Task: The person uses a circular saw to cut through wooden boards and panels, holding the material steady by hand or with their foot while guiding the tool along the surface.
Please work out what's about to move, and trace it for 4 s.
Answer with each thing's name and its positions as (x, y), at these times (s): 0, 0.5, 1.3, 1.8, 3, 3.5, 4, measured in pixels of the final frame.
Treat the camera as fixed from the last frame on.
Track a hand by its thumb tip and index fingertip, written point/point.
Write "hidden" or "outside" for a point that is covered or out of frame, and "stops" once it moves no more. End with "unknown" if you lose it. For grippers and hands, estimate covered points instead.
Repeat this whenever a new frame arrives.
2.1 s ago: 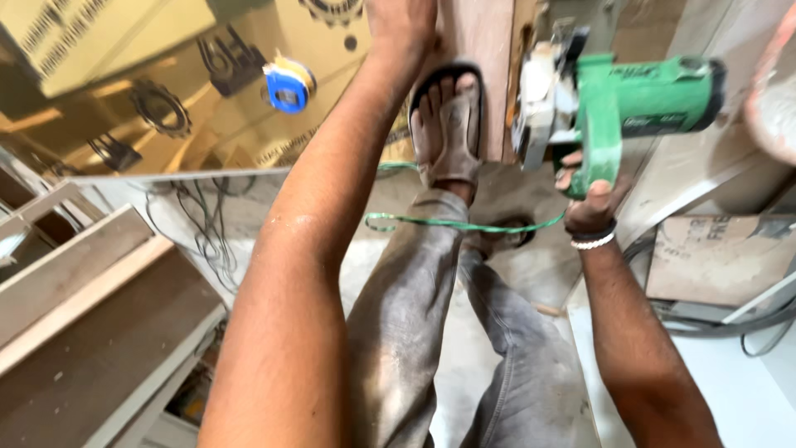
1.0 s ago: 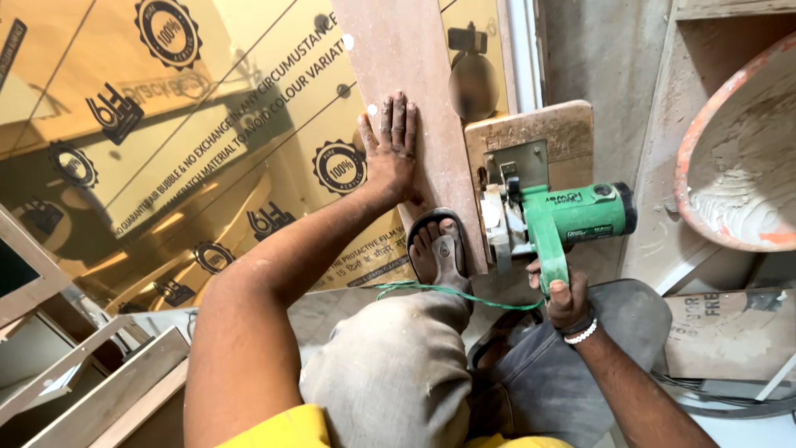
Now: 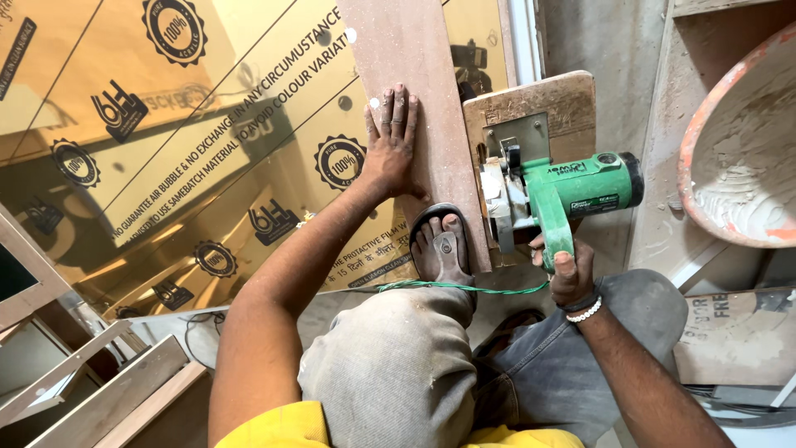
green circular saw: (547, 187) (546, 182) (545, 170) (550, 179) (559, 160) stops
left hand: (424, 198)/(411, 98) (433, 135)/(372, 55) (433, 137)/(373, 56) (444, 131)/(391, 50) (567, 226)/(587, 217) (564, 229)/(595, 211) (553, 233)/(594, 207)
right hand: (564, 255)/(536, 243) (563, 251)/(536, 238) (563, 244)/(532, 224) (569, 249)/(539, 233) (585, 235)/(576, 192) (588, 238)/(573, 196) (586, 232)/(570, 189)

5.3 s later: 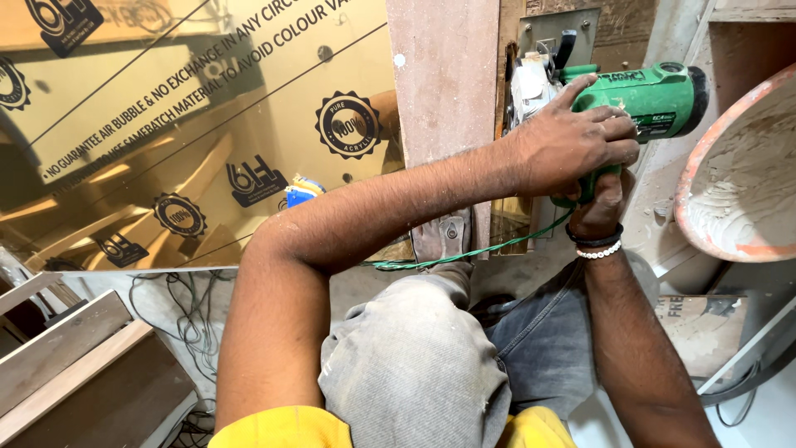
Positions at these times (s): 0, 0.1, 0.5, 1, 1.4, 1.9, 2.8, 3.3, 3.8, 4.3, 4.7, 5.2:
green circular saw: (597, 97) (598, 96) (597, 97) (586, 92) (608, 110) (615, 113) (618, 106) (615, 104) (616, 103) (623, 93) stops
left hand: (571, 182)/(629, 152) (572, 182)/(629, 153) (571, 185)/(629, 154) (592, 171)/(634, 153) (635, 198)/(659, 175) (651, 215)/(667, 183) (652, 201)/(679, 174) (654, 206)/(680, 173) (657, 204)/(691, 169) (654, 195)/(687, 169) (653, 195)/(685, 169) (655, 199)/(679, 170)
right hand: (620, 168)/(592, 142) (619, 168)/(590, 145) (618, 165)/(594, 138) (624, 164)/(600, 138) (628, 178)/(639, 149) (633, 182)/(652, 154) (619, 171)/(646, 151) (644, 181)/(647, 152) (630, 178)/(641, 148) (637, 163)/(664, 143) (637, 163)/(664, 141) (632, 164)/(655, 140)

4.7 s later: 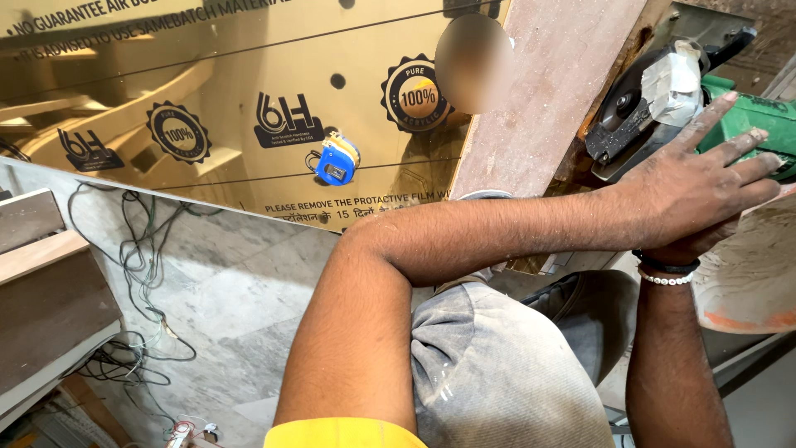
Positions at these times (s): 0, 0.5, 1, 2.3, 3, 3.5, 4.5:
green circular saw: (706, 103) (705, 102) (701, 102) (689, 130) (692, 121) (697, 118) (693, 113)
left hand: (737, 201)/(783, 180) (739, 205)/(778, 179) (742, 197)/(784, 176) (720, 222)/(749, 195) (720, 212)/(747, 186) (722, 207)/(752, 182) (721, 195)/(756, 174)
right hand: (669, 190)/(706, 173) (662, 190)/(696, 170) (656, 187)/(685, 169) (675, 197)/(717, 186) (654, 187)/(718, 178) (657, 183)/(728, 174) (668, 186)/(735, 176)

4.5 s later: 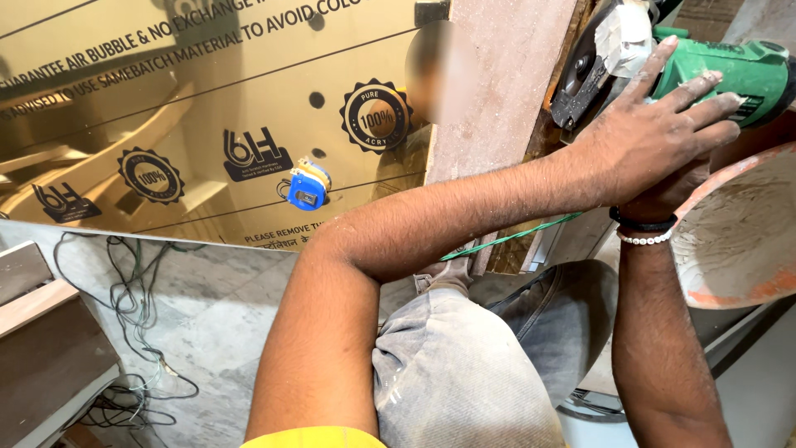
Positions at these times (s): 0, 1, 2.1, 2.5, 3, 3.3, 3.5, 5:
green circular saw: (662, 68) (672, 67) (684, 63) (689, 66) (688, 77) (672, 64) (670, 65) (678, 68)
green twisted power cord: (507, 236) (507, 236) (507, 236) (507, 236) (507, 236) (507, 236) (469, 254) (220, 45)
left hand: (696, 148)/(728, 122) (697, 143)/(735, 116) (704, 148)/(743, 113) (665, 143)/(740, 111) (481, 224)/(475, 195) (419, 306)/(410, 260) (373, 311)/(363, 299) (74, 231)/outside
right hand: (652, 146)/(717, 126) (666, 128)/(706, 107) (710, 132)/(698, 99) (703, 137)/(669, 118) (705, 135)/(630, 132) (692, 119)/(619, 122) (696, 129)/(635, 124) (705, 126)/(635, 120)

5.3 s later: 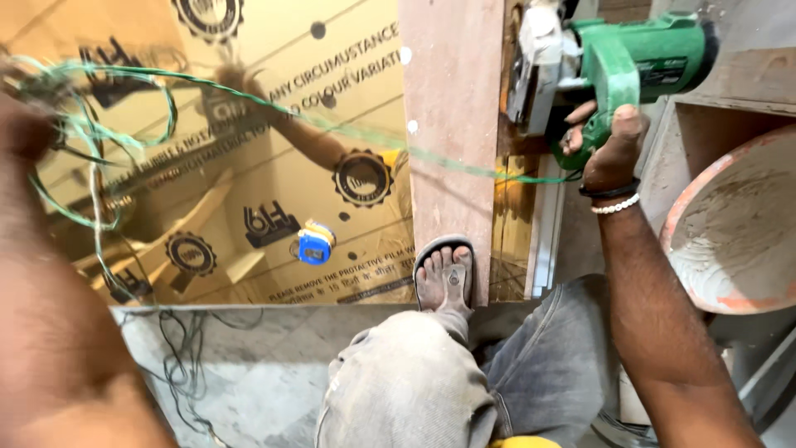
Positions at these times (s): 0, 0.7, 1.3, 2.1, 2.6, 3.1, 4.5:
green circular saw: (603, 68) (600, 46) (589, 56) (615, 55) (629, 36) (630, 31) (643, 0)
green twisted power cord: (168, 90) (160, 135) stops
left hand: (141, 195)/(66, 154) (476, 38)/outside (472, 54)/outside (680, 131)/(662, 115) (706, 130)/(685, 92) (709, 129)/(690, 87) (736, 66)/(716, 44)
right hand: (633, 108)/(582, 119) (629, 102)/(580, 119) (606, 102)/(565, 119) (658, 121)/(609, 112) (652, 100)/(604, 99) (646, 97)/(604, 99) (649, 55)/(621, 67)

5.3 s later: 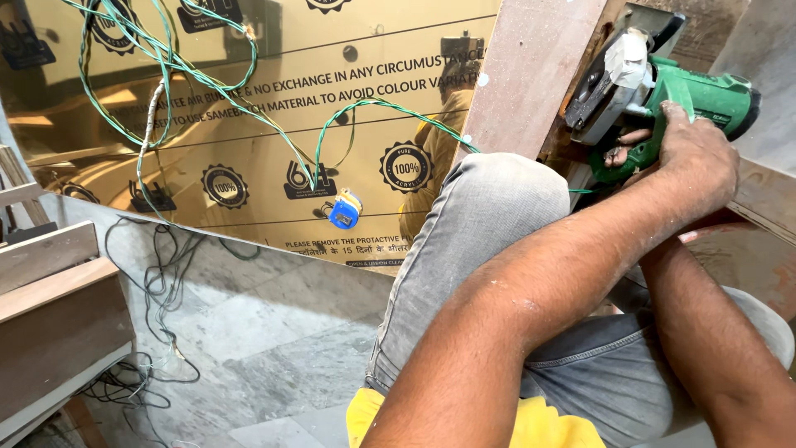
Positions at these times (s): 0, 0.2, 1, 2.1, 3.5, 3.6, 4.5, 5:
green circular saw: (659, 97) (660, 97) (663, 93) (658, 83) (663, 80) (664, 80) (664, 75) (674, 65)
green twisted power cord: (199, 78) (199, 78) (199, 78) (199, 78) (199, 78) (204, 96) (276, 72) (278, 78)
left hand: (707, 182)/(709, 160) (705, 180)/(706, 157) (692, 183)/(703, 152) (696, 160)/(702, 143) (466, 125)/(443, 72) (437, 157)/(426, 106) (511, 237)/(508, 202) (538, 254)/(525, 209)
right hand: (655, 132)/(632, 137) (644, 135)/(629, 136) (652, 132)/(627, 132) (653, 123)/(625, 125) (692, 118)/(639, 121) (688, 119)/(633, 122) (674, 105)/(622, 111) (676, 97)/(625, 107)

